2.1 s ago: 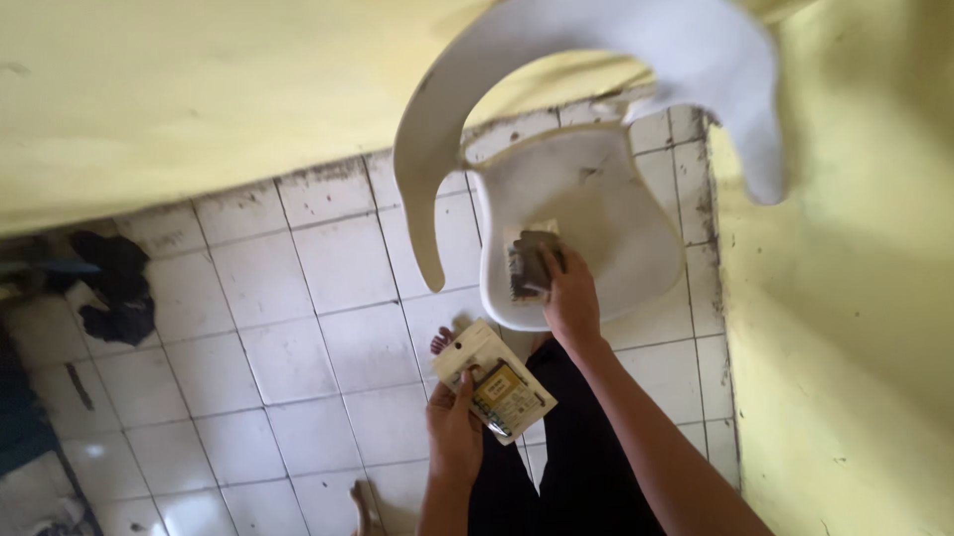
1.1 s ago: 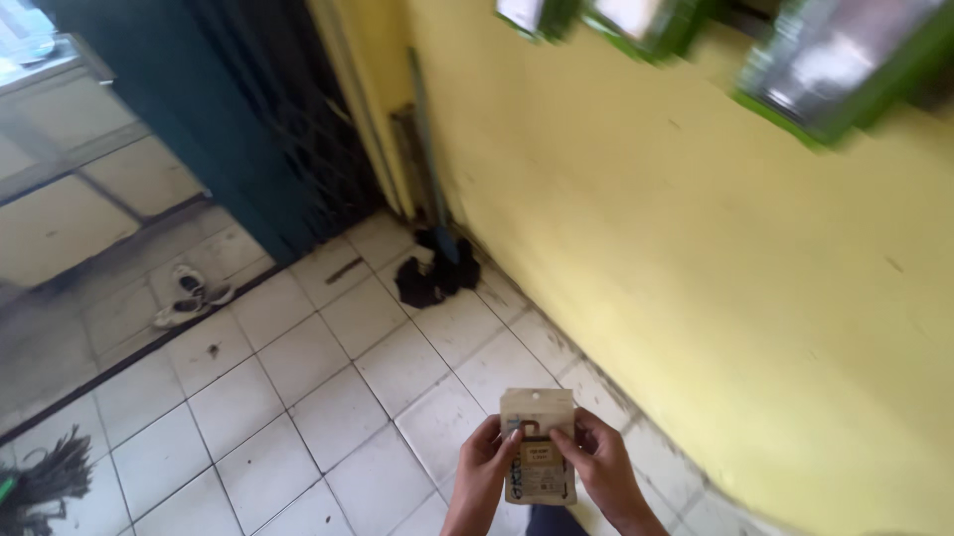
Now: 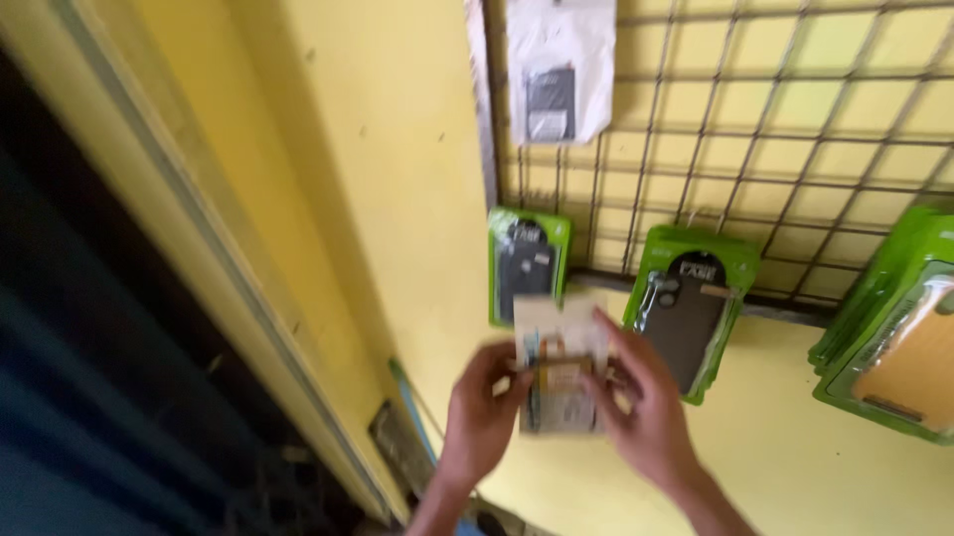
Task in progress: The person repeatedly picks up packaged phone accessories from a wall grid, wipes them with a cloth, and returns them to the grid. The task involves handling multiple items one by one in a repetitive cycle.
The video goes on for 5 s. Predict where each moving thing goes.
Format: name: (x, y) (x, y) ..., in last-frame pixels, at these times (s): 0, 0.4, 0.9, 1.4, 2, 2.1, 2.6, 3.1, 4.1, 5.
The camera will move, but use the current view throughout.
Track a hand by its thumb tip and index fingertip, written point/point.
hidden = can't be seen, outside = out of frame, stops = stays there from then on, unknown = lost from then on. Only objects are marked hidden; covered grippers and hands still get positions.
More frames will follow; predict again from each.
white battery packet with yellow label: (560, 365) (586, 102) (608, 64) (596, 51) hidden hidden hidden hidden hidden hidden
left hand: (529, 369)/(522, 338) (551, 111)/(554, 11) (576, 63)/outside (568, 143)/(565, 72) outside outside outside outside outside outside
right hand: (580, 377)/(592, 315) (613, 124)/(636, 27) (627, 78)/outside (604, 144)/(624, 74) outside outside outside outside outside outside

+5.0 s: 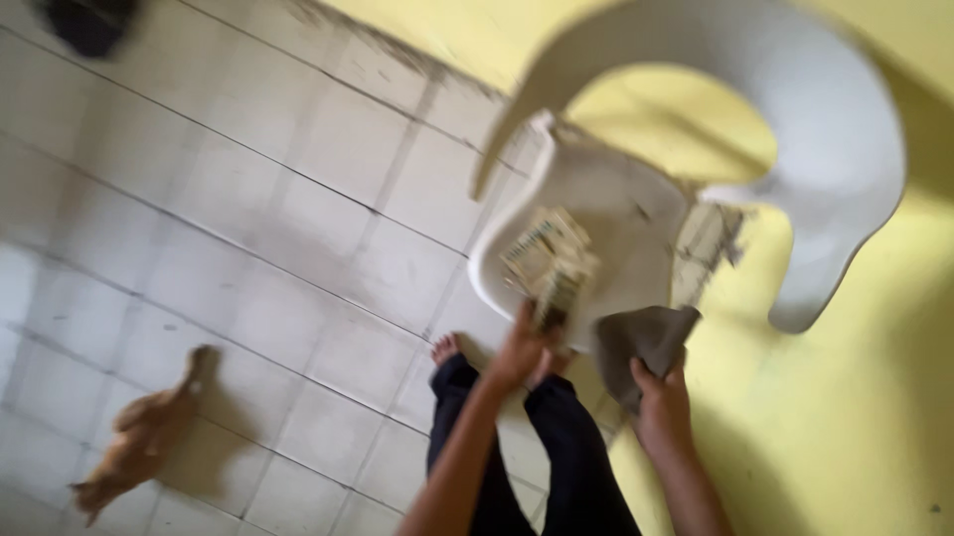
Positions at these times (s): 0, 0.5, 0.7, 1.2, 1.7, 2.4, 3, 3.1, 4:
dark brown cloth: (641, 347) (461, 458) (399, 404) outside outside outside outside outside (582, 473)
white Z3 mini battery packet: (560, 293) (452, 429) (324, 509) (144, 514) (461, 370) hidden hidden hidden (505, 451)
left hand: (556, 325)/(538, 294) (416, 488)/(464, 441) outside/(305, 469) outside/(214, 481) (405, 516)/(463, 430) outside outside/(470, 513) outside (464, 430)/(453, 403)
right hand: (633, 361)/(647, 342) (408, 516)/(400, 443) (438, 507)/(419, 440) outside outside unknown

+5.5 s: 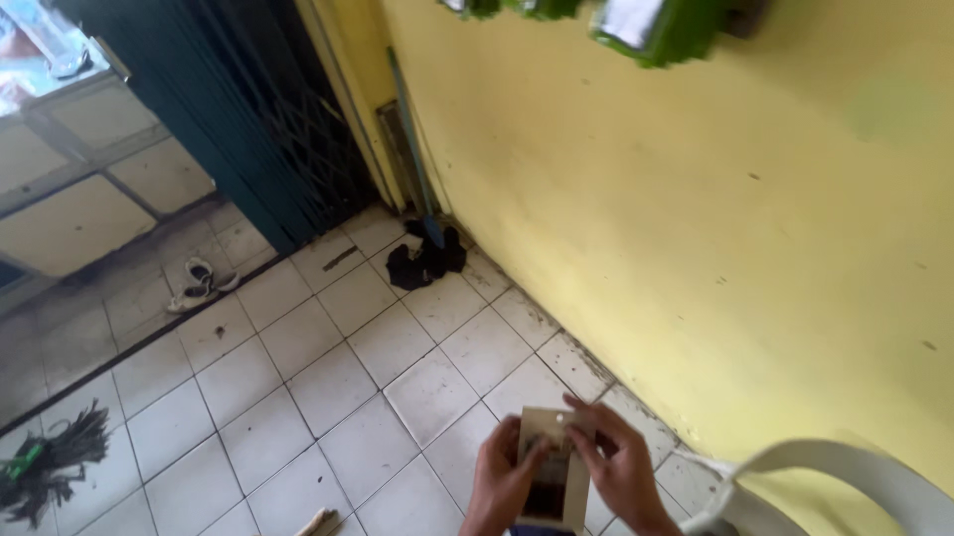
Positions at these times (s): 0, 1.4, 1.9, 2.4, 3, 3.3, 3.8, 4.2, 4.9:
white Z3 mini battery packet: (550, 469) outside outside outside outside hidden hidden hidden hidden
left hand: (550, 440)/(543, 431) outside outside outside outside (444, 109)/(453, 112) (547, 323)/(551, 336) (665, 527)/(665, 533) outside
right hand: (569, 430)/(561, 405) outside outside outside outside (469, 93)/(469, 91) (547, 394)/(555, 392) outside outside

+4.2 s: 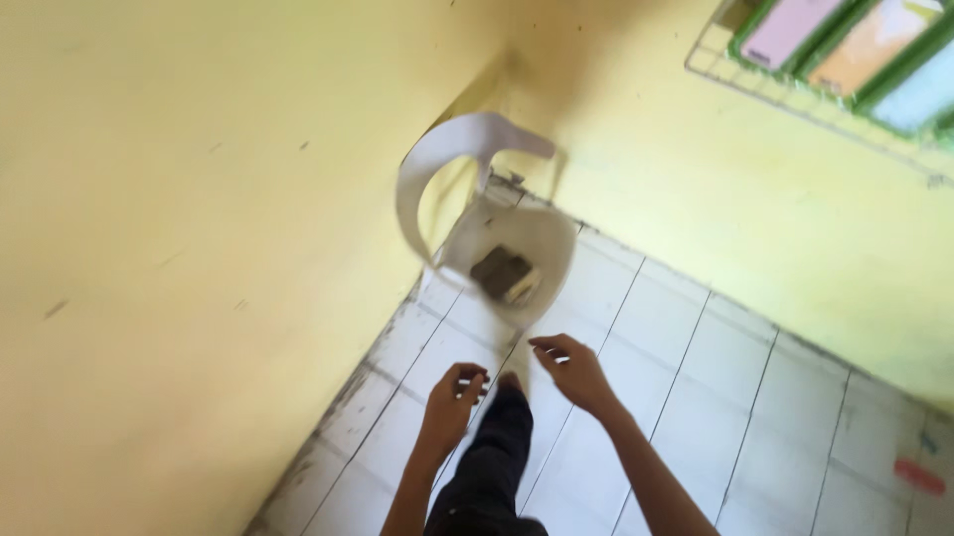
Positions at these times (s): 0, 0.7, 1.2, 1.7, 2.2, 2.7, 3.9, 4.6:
dark brown cloth: (499, 271) (499, 271) (443, 257) (500, 211) (534, 227) (581, 172) (577, 279) (543, 267)
white battery packet marked X: hidden hidden (466, 270) (457, 250) (450, 254) (551, 251) (592, 303) (555, 335)
left hand: (479, 382)/(482, 379) (495, 279)/(479, 276) (466, 271)/(459, 282) (470, 262)/(453, 273) (467, 263)/(454, 261) (556, 262)/(546, 256) (563, 313)/(534, 293) (557, 361)/(538, 329)
right hand: (541, 355)/(536, 345) (488, 259)/(476, 247) (465, 258)/(458, 250) (500, 201)/(494, 208) (530, 212)/(524, 222) (591, 175)/(579, 157) (578, 254)/(528, 243) (555, 256)/(553, 264)

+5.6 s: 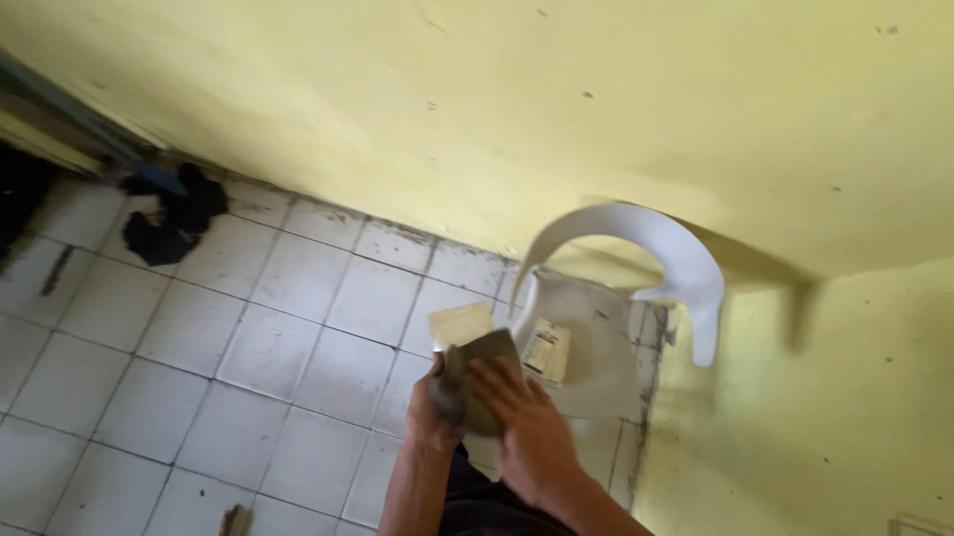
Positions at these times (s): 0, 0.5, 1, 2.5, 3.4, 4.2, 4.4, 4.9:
dark brown cloth: (477, 381) (595, 342) (586, 359) stops
white battery packet marked X: (464, 339) (518, 369) (512, 360) outside outside outside outside hidden
left hand: (436, 355)/(467, 344) (491, 368)/(516, 359) (474, 364)/(514, 338) outside unknown
right hand: (500, 434)/(476, 380) (601, 343)/(613, 338) (563, 360)/(565, 349) outside unknown

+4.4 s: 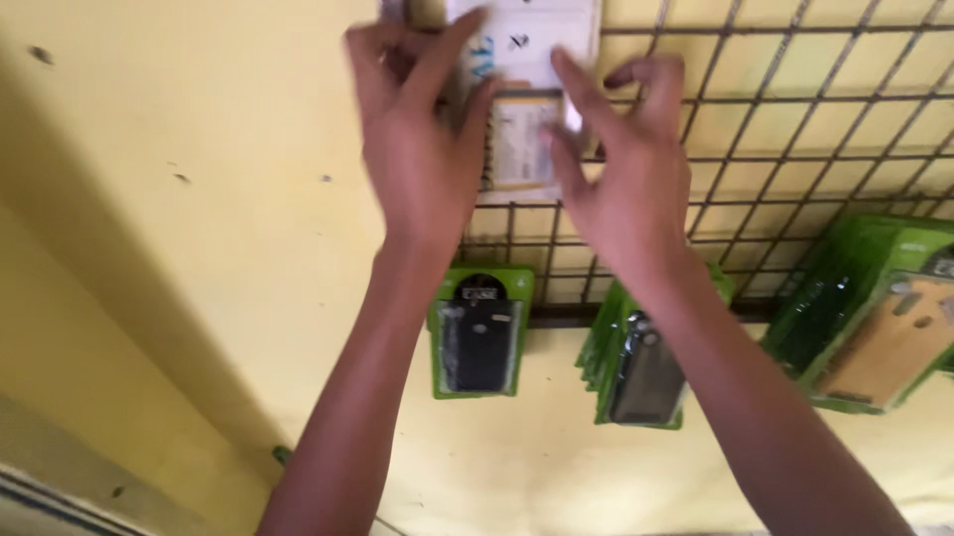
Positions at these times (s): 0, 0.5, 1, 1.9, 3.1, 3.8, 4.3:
left hand: (491, 84)/(473, 15) outside outside outside outside outside outside
right hand: (552, 136)/(566, 63) outside outside outside outside outside outside

